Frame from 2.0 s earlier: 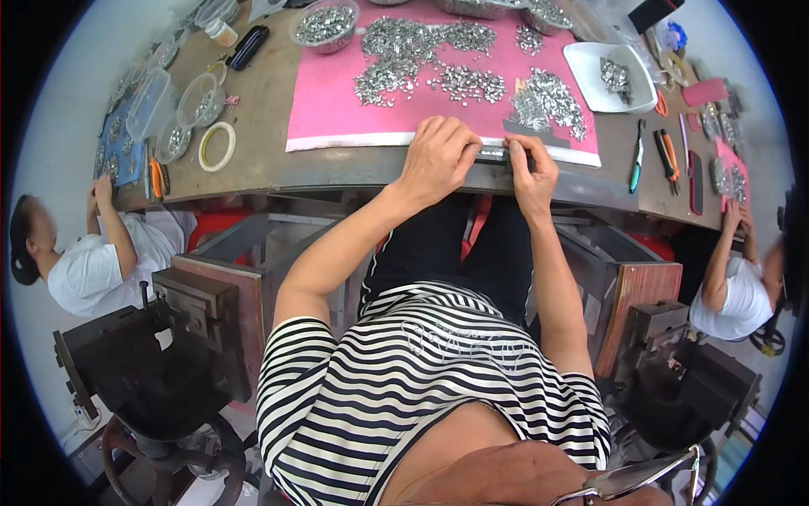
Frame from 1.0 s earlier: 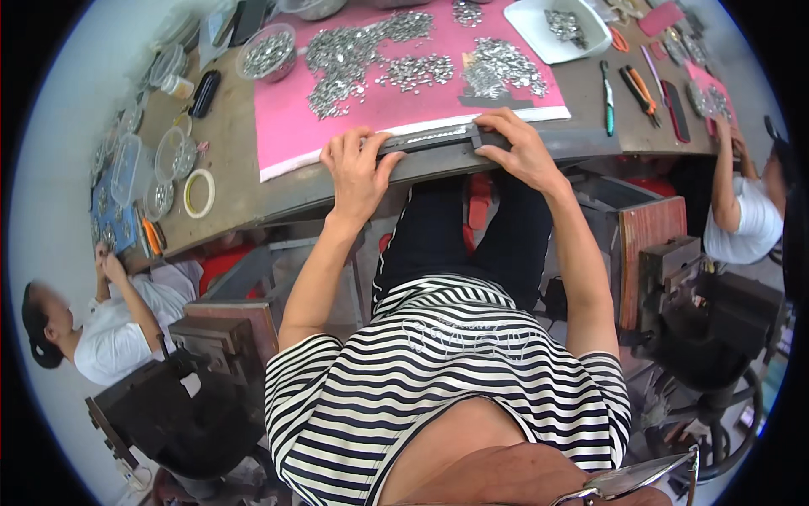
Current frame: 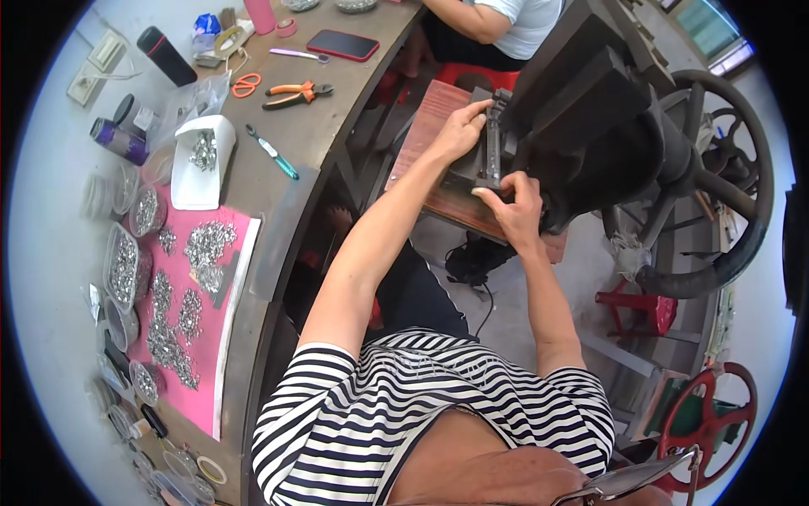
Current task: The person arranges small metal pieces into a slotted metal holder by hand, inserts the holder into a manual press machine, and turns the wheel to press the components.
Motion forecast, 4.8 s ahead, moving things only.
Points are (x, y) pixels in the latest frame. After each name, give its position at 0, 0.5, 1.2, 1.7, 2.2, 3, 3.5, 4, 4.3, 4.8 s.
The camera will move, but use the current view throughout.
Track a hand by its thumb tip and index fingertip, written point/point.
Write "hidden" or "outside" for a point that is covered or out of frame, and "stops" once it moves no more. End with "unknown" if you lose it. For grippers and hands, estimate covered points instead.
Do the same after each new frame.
slotted metal holder: (492, 149) (495, 153) (501, 145) (497, 142) (501, 146) (493, 137) (505, 141) (495, 158) (365, 206) (248, 327)
black press handwheel: (695, 177) (695, 184) (691, 187) (686, 176) (691, 186) (689, 175) (689, 181) (673, 185) (661, 215) (661, 215)
left hand: (483, 118)/(491, 102) (495, 196)/(481, 137) (510, 191)/(500, 130) (509, 186)/(500, 127) (507, 187)/(497, 129) (482, 101)/(486, 70) (500, 159)/(501, 118) (490, 161)/(482, 146) (360, 223)/(342, 211) (252, 344)/(238, 344)
right hand: (476, 191)/(505, 188) (688, 277)/(701, 291) (761, 187)/(755, 197) (721, 241)/(724, 244) (718, 253)/(724, 254) (735, 229)/(743, 231) (759, 181)/(770, 170) (737, 173)/(751, 161) (414, 203)/(396, 168) (266, 290)/(245, 295)

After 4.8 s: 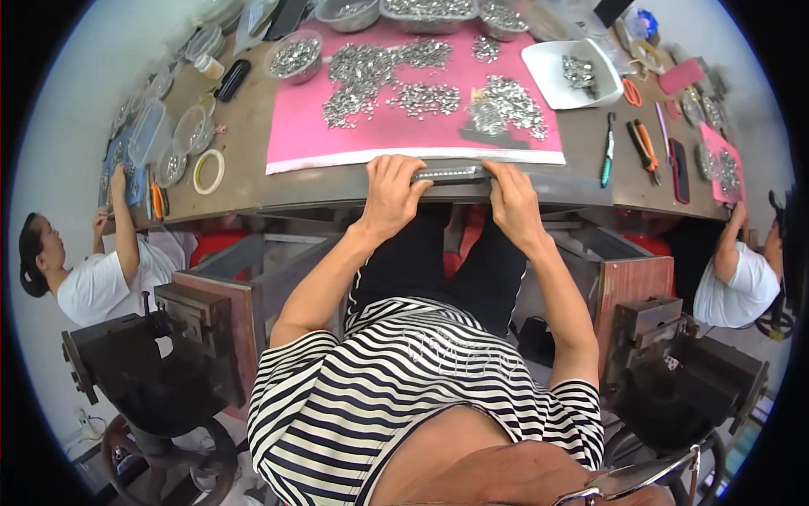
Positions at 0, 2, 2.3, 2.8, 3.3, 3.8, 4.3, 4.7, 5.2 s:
slotted metal holder: (445, 173) (416, 152) stops
left hand: (426, 183)/(421, 167) (494, 137)/(503, 111) (501, 151)/(511, 133) (497, 131)/(494, 128) (502, 135)/(500, 132) (512, 138)/(512, 136) (513, 140)/(515, 138) (475, 130)/(474, 126) (454, 160)/(452, 154)
right hand: (496, 184)/(486, 164) (533, 128)/(530, 115) (534, 157)/(526, 143) (516, 133)/(519, 132) (514, 133)/(518, 132) (535, 153)/(538, 149) (531, 154)/(536, 151) (519, 156)/(522, 151) (472, 165)/(468, 156)

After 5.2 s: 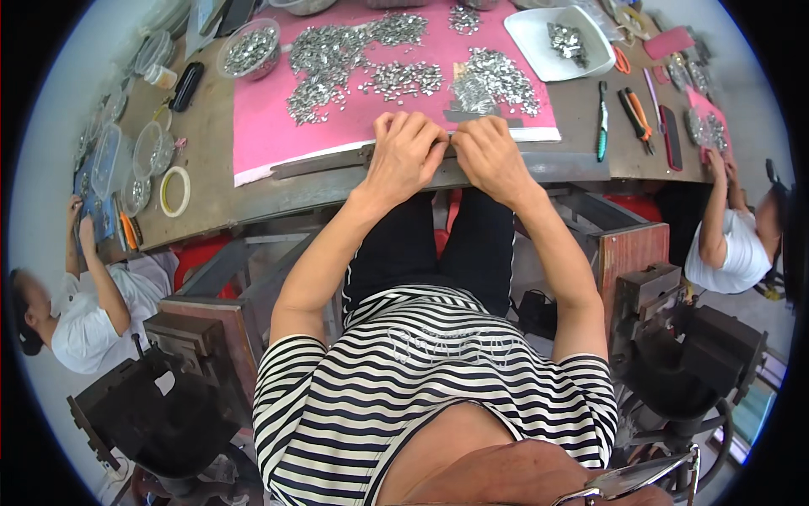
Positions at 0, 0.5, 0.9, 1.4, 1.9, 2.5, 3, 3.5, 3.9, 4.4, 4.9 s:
slotted metal holder: (411, 149) (416, 148) (409, 149) (412, 149) (424, 156) (405, 151) (408, 148) (387, 153) (374, 155) stops
left hand: (442, 143)/(440, 137) (434, 137)/(434, 129) (420, 134)/(421, 129) (475, 100)/(477, 97) (500, 94)/(498, 93) (431, 140)/(427, 134) (409, 129)/(414, 118) (388, 129)/(365, 95) (344, 117)/(337, 98) (351, 105)/(345, 103) (346, 115)/(344, 112)
right hand: (462, 146)/(458, 138) (517, 111)/(517, 108) (459, 141)/(463, 135) (450, 150)/(447, 138) (502, 152)/(501, 141) (474, 143)/(475, 130) (448, 142)/(455, 125) (457, 140)/(460, 125) (419, 112)/(415, 104) (376, 113)/(384, 105) (388, 106)/(389, 103)

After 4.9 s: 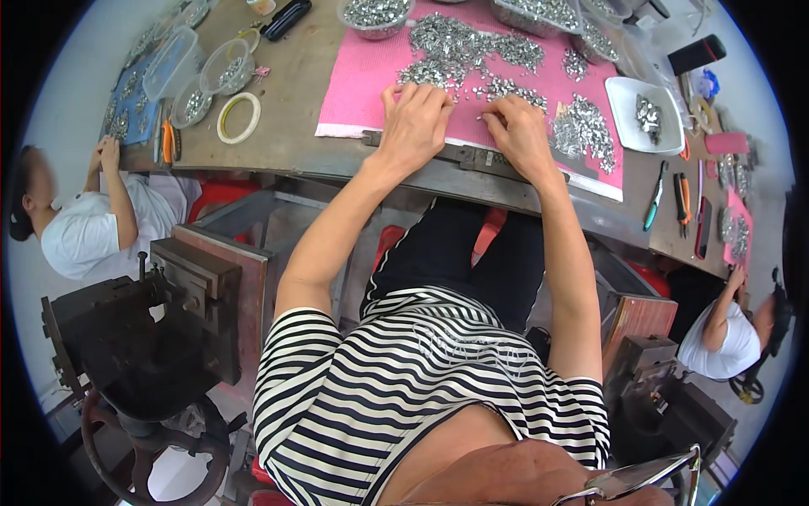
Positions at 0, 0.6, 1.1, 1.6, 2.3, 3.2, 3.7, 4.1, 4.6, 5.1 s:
left hand: (448, 109)/(448, 106) (488, 158)/(487, 151) (481, 147)/(482, 138) (448, 100)/(445, 95) (450, 103)/(446, 100) (454, 110)/(452, 106) (499, 162)/(499, 156) (480, 138)/(486, 133) (445, 96)/(443, 91) (452, 96)/(448, 92)
right hand: (486, 116)/(487, 113) (509, 152)/(512, 147) (509, 167)/(509, 160) (481, 78)/(483, 77) (484, 75)/(485, 73) (515, 156)/(518, 150) (516, 166)/(518, 159) (513, 140)/(513, 133) (476, 98)/(475, 94) (481, 104)/(485, 102)

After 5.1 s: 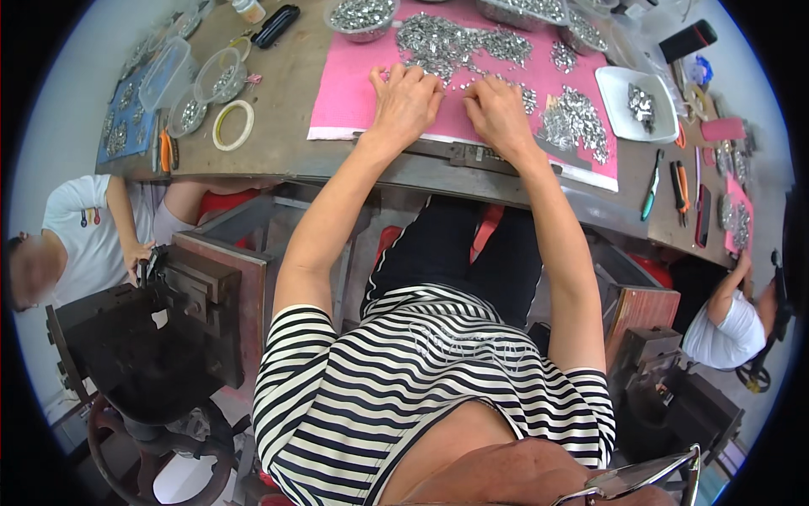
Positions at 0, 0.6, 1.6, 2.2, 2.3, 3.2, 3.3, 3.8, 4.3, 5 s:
slotted metal holder: (460, 154) (469, 156) (477, 158) (476, 157) (476, 158) (467, 155) stops
left hand: (442, 94)/(438, 91) (501, 160)/(501, 153) (497, 148)/(498, 142) (510, 162)/(510, 156) (510, 162)/(510, 156) (465, 117)/(471, 107) (470, 113)/(471, 107) (479, 114)/(477, 109) (491, 113)/(491, 107) (483, 155)/(480, 147)
right hand: (471, 101)/(475, 100) (514, 165)/(519, 158) (539, 154)/(542, 148) (538, 155)/(542, 149) (538, 156)/(541, 150) (515, 123)/(516, 114) (521, 128)/(520, 121) (522, 128)/(520, 121) (519, 132)/(517, 125) (515, 130)/(517, 127)

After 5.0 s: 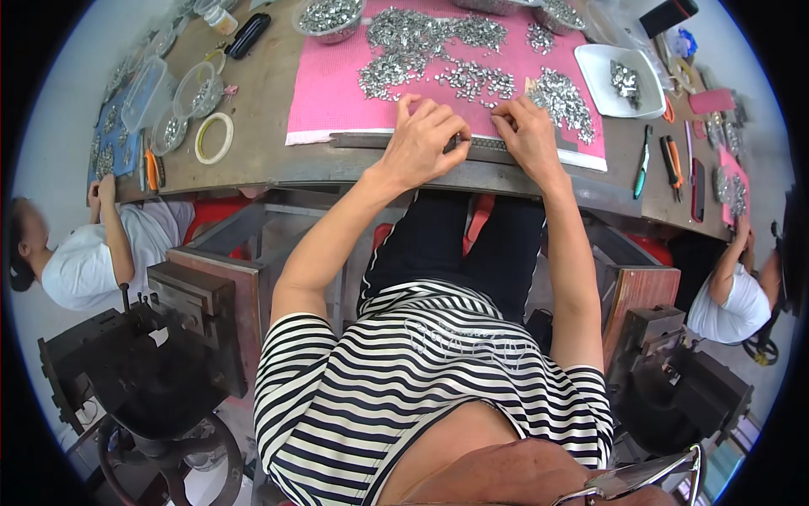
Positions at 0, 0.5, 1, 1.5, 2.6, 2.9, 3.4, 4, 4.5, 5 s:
left hand: (464, 144)/(460, 137) (463, 147)/(465, 136) (463, 141)/(462, 134) (481, 101)/(487, 96) (489, 106)/(489, 98) (482, 112)/(481, 103) (478, 146)/(476, 135) stops
right hand: (496, 117)/(497, 113) (495, 127)/(498, 122) (485, 142)/(484, 135) (499, 110)/(502, 107) (507, 113)/(504, 103) (500, 114)/(503, 108) (496, 142)/(496, 136) (500, 109)/(503, 107) (499, 148)/(502, 141) (490, 114)/(496, 112)

